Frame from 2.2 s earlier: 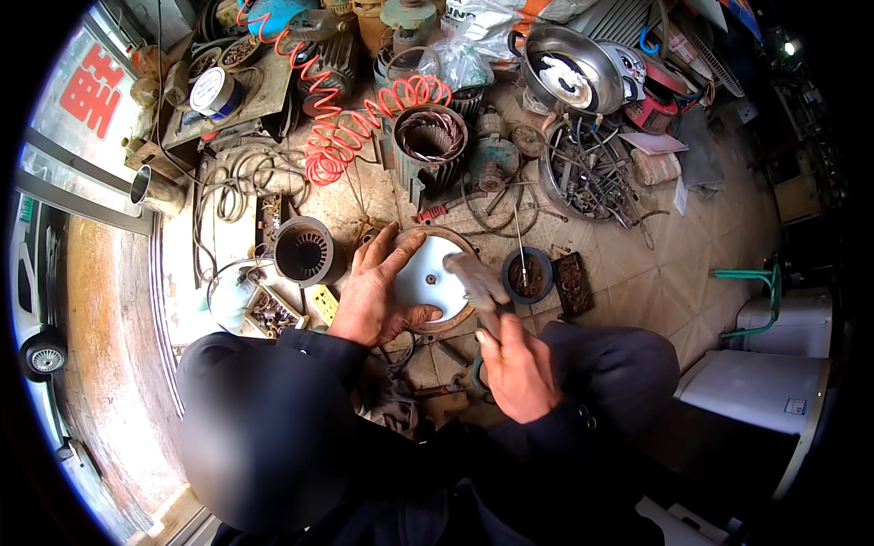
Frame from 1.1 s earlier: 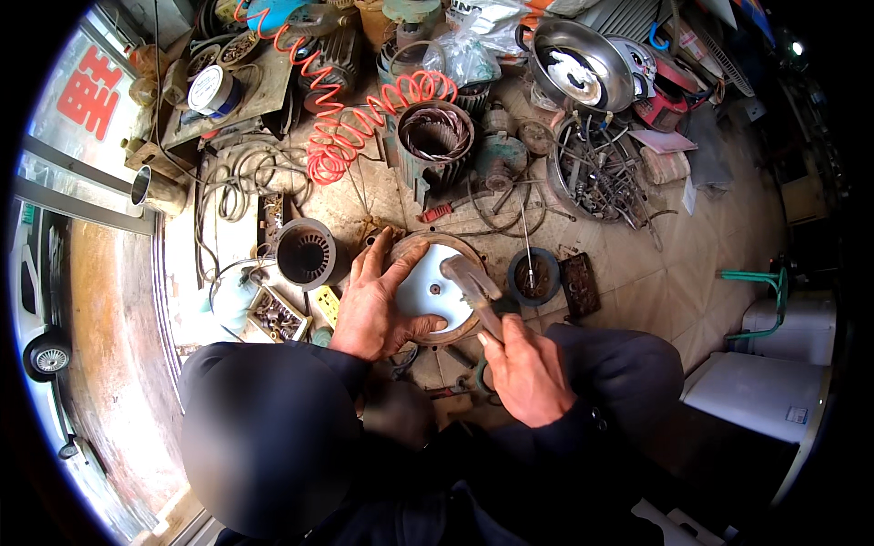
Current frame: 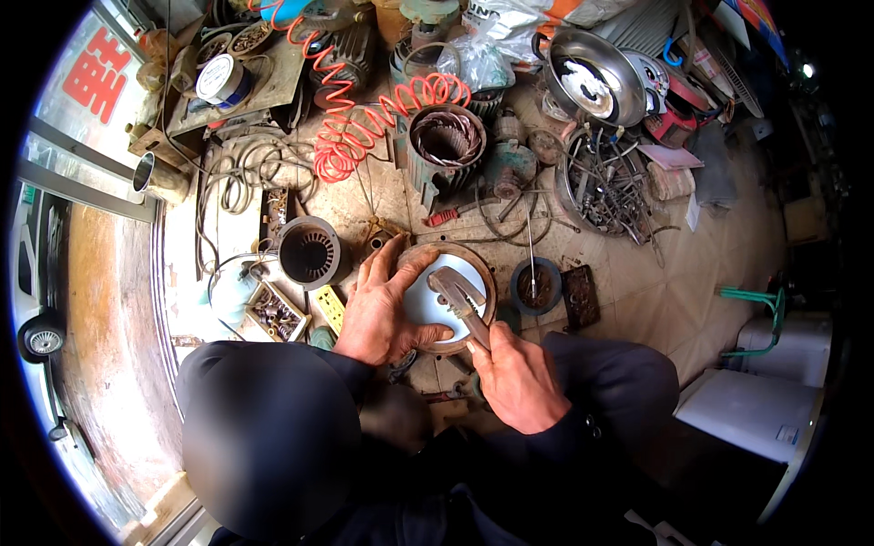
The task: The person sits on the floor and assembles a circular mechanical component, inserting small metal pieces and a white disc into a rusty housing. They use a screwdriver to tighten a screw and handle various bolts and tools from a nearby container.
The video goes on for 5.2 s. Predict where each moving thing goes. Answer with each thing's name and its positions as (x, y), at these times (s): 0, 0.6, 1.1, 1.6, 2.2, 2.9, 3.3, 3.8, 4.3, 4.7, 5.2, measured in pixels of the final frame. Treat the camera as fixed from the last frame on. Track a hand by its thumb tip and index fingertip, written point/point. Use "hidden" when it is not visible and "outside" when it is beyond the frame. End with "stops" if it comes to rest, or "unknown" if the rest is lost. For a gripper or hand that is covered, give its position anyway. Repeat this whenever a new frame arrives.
claw hammer: (470, 313) (482, 317) (503, 329) (508, 336) (529, 319) (464, 387) (544, 341) (482, 314) (492, 308) (480, 304) (564, 316)
left hand: (445, 336)/(434, 253) (444, 335)/(434, 253) (439, 341)/(431, 252) (437, 337)/(430, 252) (428, 329)/(431, 247) (449, 328)/(390, 232) (449, 306)/(398, 244) (451, 307)/(395, 249) (451, 307)/(397, 249) (448, 306)/(395, 248) (438, 307)/(389, 248)
right hand: (474, 351)/(493, 346) (477, 350)/(495, 352) (495, 368)/(516, 367) (489, 373)/(509, 373) (515, 349)/(530, 356) (471, 407)/(487, 399) (529, 370)/(536, 371) (480, 345)/(497, 347) (482, 342)/(502, 344) (489, 340)/(506, 343) (557, 314)/(550, 324)

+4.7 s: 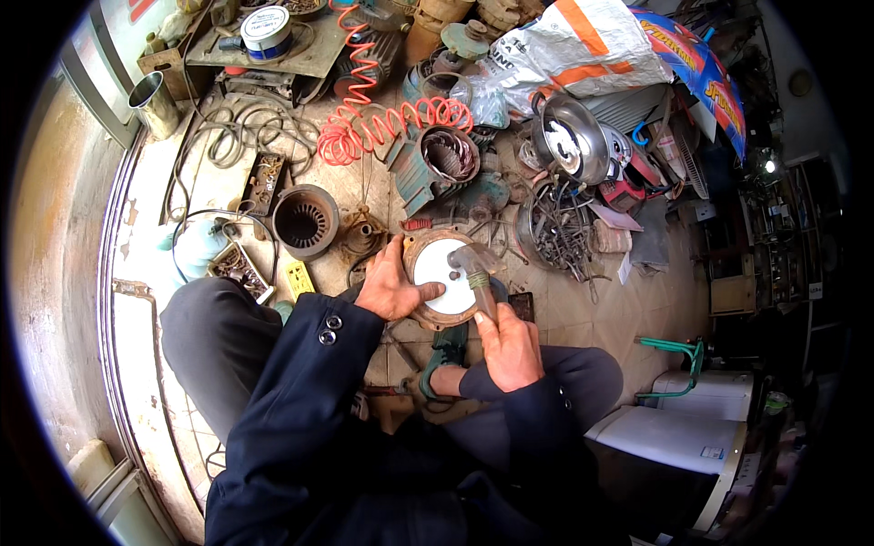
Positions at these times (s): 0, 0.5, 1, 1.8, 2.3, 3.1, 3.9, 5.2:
claw hammer: (479, 287) (535, 311) (488, 311) (378, 389) hidden hidden hidden hidden
thin metal strip: hidden hidden hidden hidden hidden hidden (150, 373) (282, 270)
left hand: (440, 291)/(395, 234) (435, 288)/(391, 232) (426, 287)/(390, 227) (90, 224)/(90, 198) (260, 407)/(264, 408) (212, 334)/(211, 334) (160, 369)/(162, 372) (280, 299)/(277, 295)
right hand: (485, 316)/(494, 323) (531, 308)/(523, 317) (482, 326)/(481, 335) (388, 395)/(392, 387) (466, 367)/(469, 353) (499, 317)/(504, 315) (485, 318)/(490, 315) (457, 334)/(464, 336)

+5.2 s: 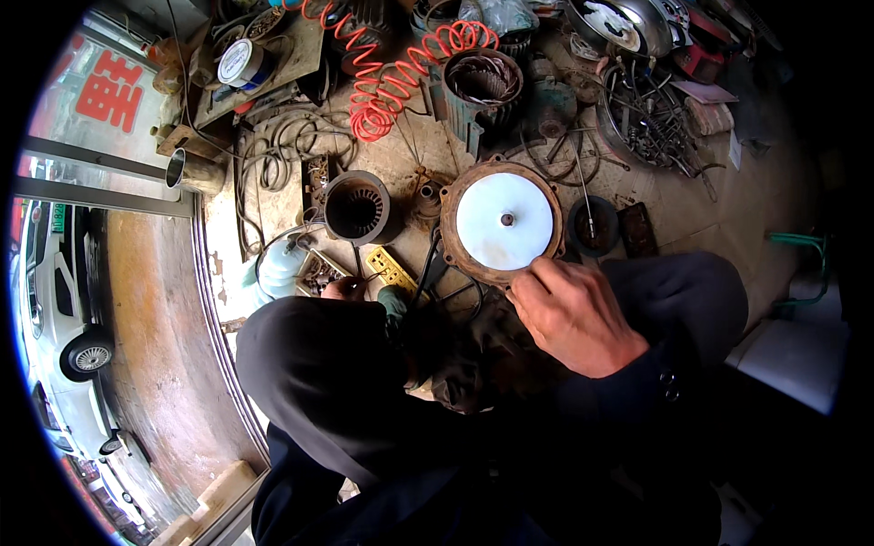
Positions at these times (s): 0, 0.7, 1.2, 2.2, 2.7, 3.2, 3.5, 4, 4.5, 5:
left hand: (364, 291)/(361, 288) (369, 285)/(369, 283) (369, 286)/(370, 282) (377, 287)/(376, 286) (375, 282)/(374, 287) (375, 290)/(374, 292) (414, 360)/(416, 359) (329, 406)/(326, 401) (171, 352)/(160, 329) (433, 276)/(415, 269)
right hand: (523, 294)/(530, 296) (527, 307)/(530, 301) (528, 299)/(531, 299) (516, 308)/(519, 308) (488, 346)/(486, 344) (488, 351)/(486, 351) (490, 349)/(488, 350) (506, 357)/(506, 349) (506, 350)/(506, 340) (514, 351)/(510, 342)

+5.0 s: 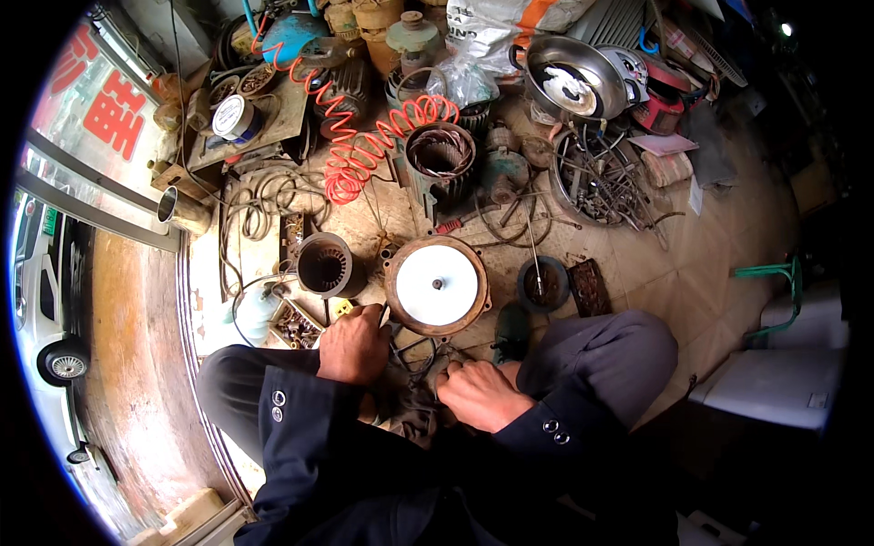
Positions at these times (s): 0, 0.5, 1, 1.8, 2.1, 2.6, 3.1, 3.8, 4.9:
blue-rimmed dish of bolts: (542, 283) (542, 283) (542, 283) (546, 305) (558, 326) (528, 303) (592, 232) (409, 290) (383, 323)
thin metal strip: (328, 311) (339, 301) (352, 290) (349, 282) (348, 279) hidden hidden hidden hidden
left hand: (385, 327)/(371, 320) (400, 344)/(386, 341) (378, 314)/(376, 296) (372, 318)/(369, 305) (376, 317)/(373, 303) (415, 359)/(411, 358) (466, 366)/(468, 354) (345, 311)/(387, 283) (312, 305)/(365, 281)
right hand: (456, 395)/(452, 387) (462, 400)/(456, 388) (651, 244)/(651, 245) (554, 323)/(559, 327) (557, 339)/(563, 340) (544, 322)/(548, 319) (610, 248)/(609, 248) (459, 304)/(467, 288) (438, 281)/(426, 274)

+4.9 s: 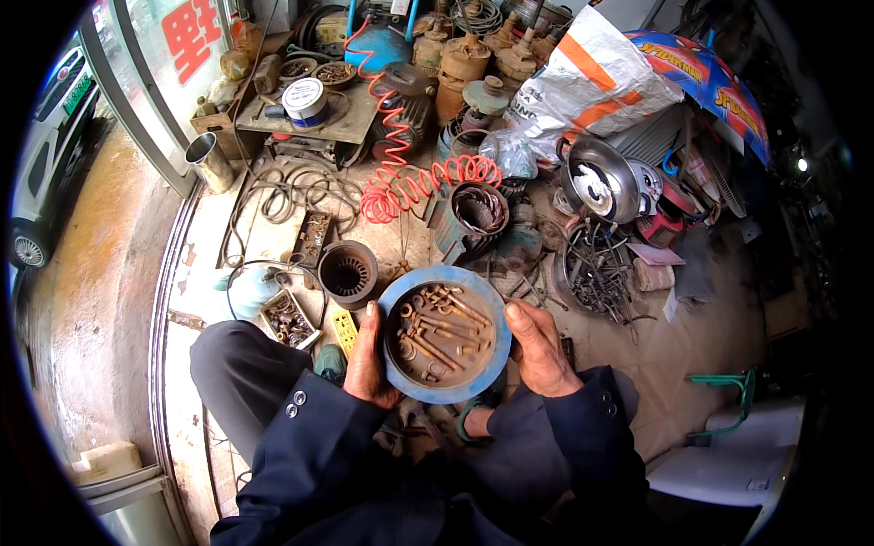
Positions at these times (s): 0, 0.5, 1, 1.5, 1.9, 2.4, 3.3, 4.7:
blue-rimmed dish of bolts: (442, 334) (441, 323) (453, 338) (454, 340) (461, 341) (468, 350) (468, 347) (600, 300)
left hand: (367, 302)/(413, 298) (376, 308)/(410, 296) (399, 319)/(429, 312) (401, 320)/(431, 314) (404, 320)/(433, 315) (405, 323)/(434, 316) (407, 321)/(440, 314) (377, 310)/(391, 306)
right hand: (507, 310)/(480, 306) (493, 327)/(498, 306) (492, 329)/(487, 313) (492, 326)/(495, 314) (510, 318)/(503, 308) (549, 291)/(536, 282) (508, 329)/(510, 326) (619, 303)/(619, 309)

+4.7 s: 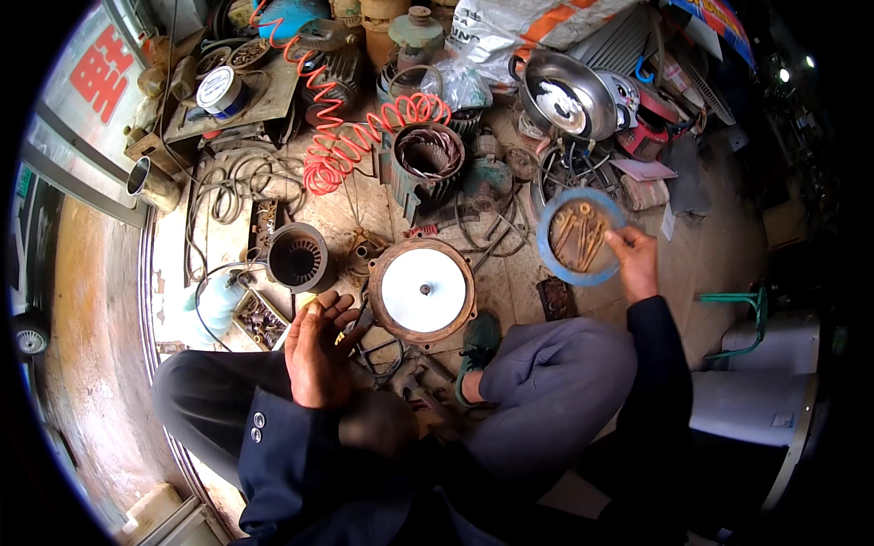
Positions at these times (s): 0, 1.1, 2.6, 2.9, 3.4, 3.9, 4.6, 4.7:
blue-rimmed dish of bolts: (582, 236) hidden (519, 306) stops
left hand: (312, 305)/(331, 294) (378, 316)/(358, 298) (397, 314)/(351, 268) (420, 324)/(399, 253) (427, 323)/(411, 248) (245, 290)/(217, 240) (242, 303)/(226, 267) (257, 304)/(245, 267)
right hand: (606, 234)/(607, 241) (535, 321)/(537, 330) (574, 164)/(569, 176) (574, 162)/(571, 176) (570, 177)/(577, 191) (514, 306)/(516, 301) (518, 316)/(520, 313) (515, 314)/(519, 309)

